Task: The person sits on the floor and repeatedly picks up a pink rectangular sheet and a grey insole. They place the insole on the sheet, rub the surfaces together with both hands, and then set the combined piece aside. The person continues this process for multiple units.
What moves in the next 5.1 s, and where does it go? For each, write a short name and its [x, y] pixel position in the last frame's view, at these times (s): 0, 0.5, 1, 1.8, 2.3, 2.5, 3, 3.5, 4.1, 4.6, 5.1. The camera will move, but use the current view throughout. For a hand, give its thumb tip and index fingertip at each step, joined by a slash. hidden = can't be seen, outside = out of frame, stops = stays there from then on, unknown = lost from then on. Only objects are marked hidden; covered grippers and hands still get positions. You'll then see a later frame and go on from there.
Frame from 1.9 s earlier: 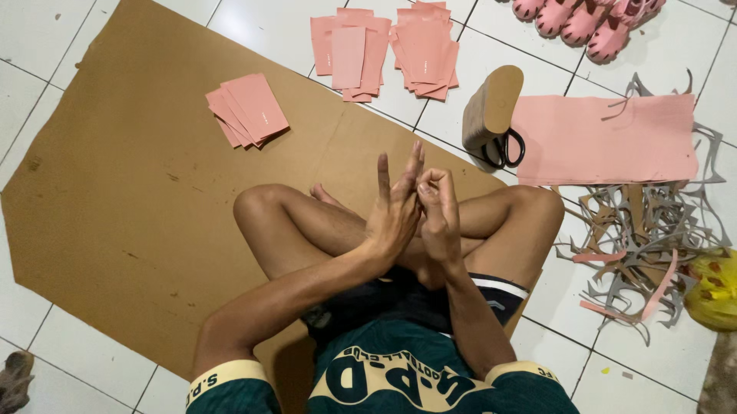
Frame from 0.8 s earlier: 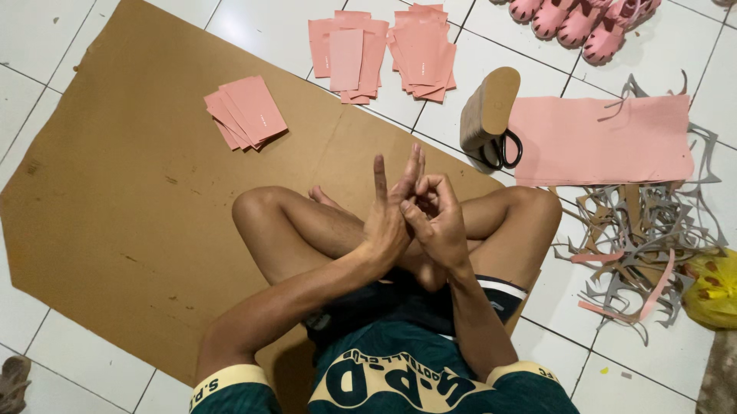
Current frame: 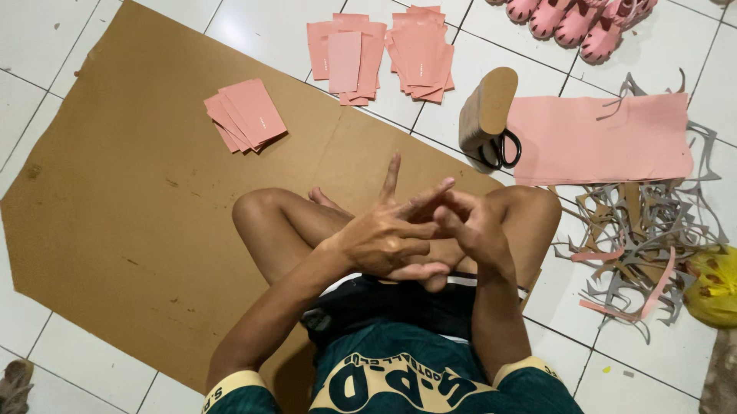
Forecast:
pink rectangular sheet: [420, 55] [420, 55] [420, 55] [420, 55] [420, 55] [420, 55] [420, 55] [416, 57] [399, 56] [387, 142] [389, 155]
grey and tan insole: [496, 100] [496, 100] [496, 100] [496, 100] [496, 100] [496, 100] [496, 96] [507, 95] [521, 94] [487, 161] [400, 165]
left hand: [440, 269]/[409, 253] [423, 259]/[403, 247] [389, 241]/[404, 209] [396, 209]/[407, 191] [364, 98]/[340, 82] [358, 94]/[341, 89] [362, 102]/[352, 86] [420, 100]/[410, 86] [382, 69]/[379, 66] [357, 150]/[358, 139] [390, 193]/[390, 166]
right hand: [440, 212]/[424, 202] [419, 232]/[410, 215] [368, 222]/[399, 193] [426, 164]/[426, 153] [422, 186]/[425, 179] [420, 190]/[424, 182] [466, 148]/[490, 134] [474, 136]/[505, 120] [481, 140]/[516, 126] [461, 161]/[463, 159] [407, 185]/[403, 153]

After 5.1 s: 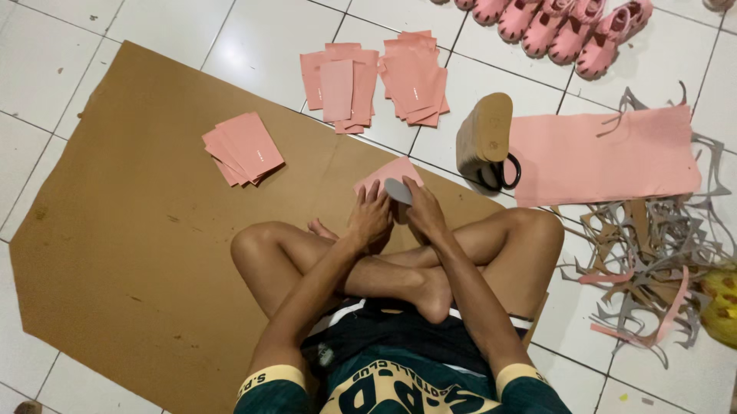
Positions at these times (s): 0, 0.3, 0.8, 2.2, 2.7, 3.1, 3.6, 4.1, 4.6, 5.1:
grey and tan insole: [398, 191] [394, 198] [396, 200] [404, 194] [400, 192] [400, 192] [400, 193] [402, 188] [417, 180] [416, 180]
left hand: [391, 213]/[391, 186] [393, 201]/[388, 169] [383, 195]/[381, 162] [364, 166]/[324, 143] unknown
right hand: [408, 205]/[403, 174] [414, 204]/[398, 178] [417, 206]/[400, 179] [423, 194]/[409, 170] [416, 195]/[406, 167] [415, 194]/[405, 171] [416, 194]/[404, 172] [416, 193]/[406, 165] [409, 178]/[416, 170] [410, 182]/[414, 185]

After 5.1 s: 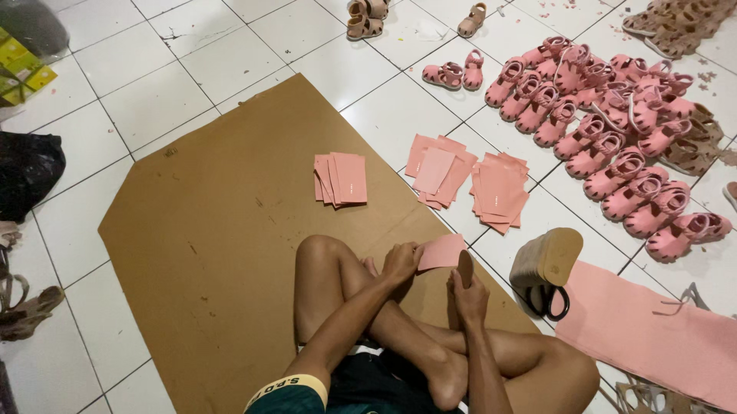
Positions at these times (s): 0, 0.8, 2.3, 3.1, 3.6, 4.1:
pink rectangular sheet: [441, 252] [444, 253] [444, 209] [442, 252] stops
grey and tan insole: [465, 268] [464, 269] [477, 269] [440, 293] [463, 312] [470, 297]
left hand: [427, 243]/[422, 249] [428, 250]/[424, 251] [419, 225]/[420, 218] [450, 283]/[453, 281] [467, 311]/[470, 305] [459, 311]/[458, 295]
right hand: [454, 270]/[455, 276] [453, 270]/[455, 274] [461, 268]/[460, 271] [462, 279]/[461, 266] [505, 287]/[496, 285] [495, 290]/[495, 286]

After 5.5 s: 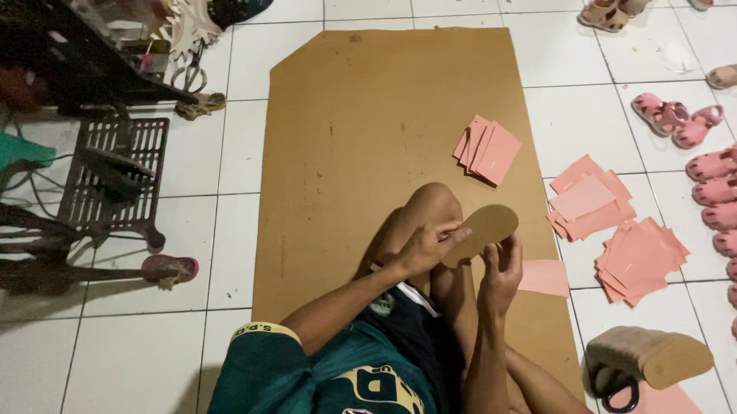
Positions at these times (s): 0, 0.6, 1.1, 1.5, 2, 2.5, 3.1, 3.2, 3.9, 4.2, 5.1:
pink rectangular sheet: [539, 277] [539, 277] [539, 277] [533, 272] [532, 279] [521, 278] [524, 279] [526, 279] [521, 278] stops
grey and tan insole: [479, 235] [435, 225] [564, 306] [557, 338] [544, 331] [500, 304] [535, 317] [537, 317] [532, 285] [528, 281] [526, 279]
left hand: [465, 233]/[469, 228] [398, 237]/[404, 231] [483, 249]/[478, 244] [513, 270]/[514, 255] [525, 256]/[533, 251] [470, 261]/[498, 241] [517, 254]/[517, 251] [517, 253]/[517, 250] [483, 267]/[504, 261] stops
right hand: [487, 243]/[499, 229] [455, 222]/[449, 221] [575, 309]/[580, 307] [574, 341]/[576, 340] [561, 322]/[556, 322] [504, 286]/[529, 277] [557, 306]/[553, 301] [565, 310]/[558, 304] [545, 285]/[554, 288] [537, 280]/[543, 284] [534, 281]/[542, 285]

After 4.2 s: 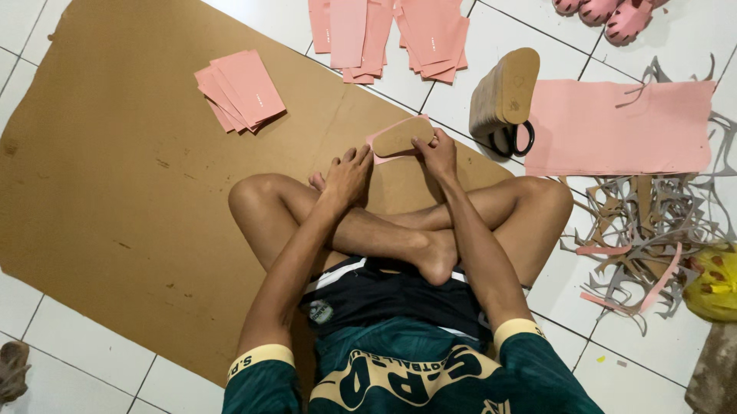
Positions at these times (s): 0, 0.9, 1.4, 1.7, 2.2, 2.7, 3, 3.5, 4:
pink rectangular sheet: [398, 139] [398, 139] [397, 139] [397, 139] [396, 139] [395, 140] [396, 141] [401, 121] [446, 70]
left hand: [369, 168]/[373, 145] [366, 168]/[374, 143] [366, 167]/[374, 141] [365, 165]/[373, 143] [367, 169]/[373, 143] [364, 174]/[372, 144] [368, 179]/[371, 150] [392, 158]/[392, 152] [410, 134]/[412, 133]
right hand: [406, 129]/[414, 125] [405, 132]/[414, 125] [404, 133]/[414, 128] [403, 133]/[414, 128] [409, 134]/[421, 123] [416, 137]/[433, 130] [416, 141]/[437, 124] [441, 110]/[447, 91] [467, 67]/[463, 64]

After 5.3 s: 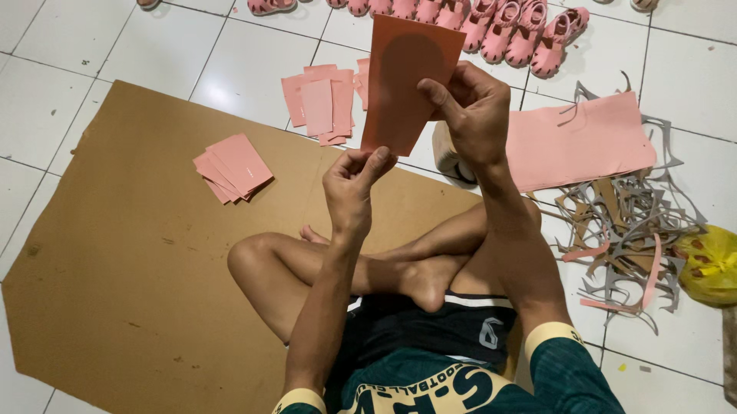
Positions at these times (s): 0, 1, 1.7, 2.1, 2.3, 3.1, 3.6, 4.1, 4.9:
pink rectangular sheet: [407, 85] [404, 98] [399, 101] [391, 92] [385, 88] [392, 86] [393, 92] [400, 88] [392, 75]
grey and tan insole: [405, 90] [404, 100] [399, 103] [391, 92] [385, 85] [392, 92] [393, 97] [398, 93] [390, 82]
left hand: [380, 154]/[382, 155] [375, 158]/[377, 157] [378, 159]/[380, 152] [375, 155]/[377, 144] [367, 151]/[368, 141] [368, 153]/[370, 144] [363, 146]/[361, 154] [371, 152]/[361, 139] [355, 141]/[360, 133]
right hand: [425, 83]/[423, 77] [425, 100]/[442, 63] [429, 55]/[431, 45] [420, 39]/[420, 30] [415, 38]/[416, 32] [427, 35]/[428, 23] [416, 72]/[422, 56] [422, 56]/[425, 39] [414, 44]/[416, 20]

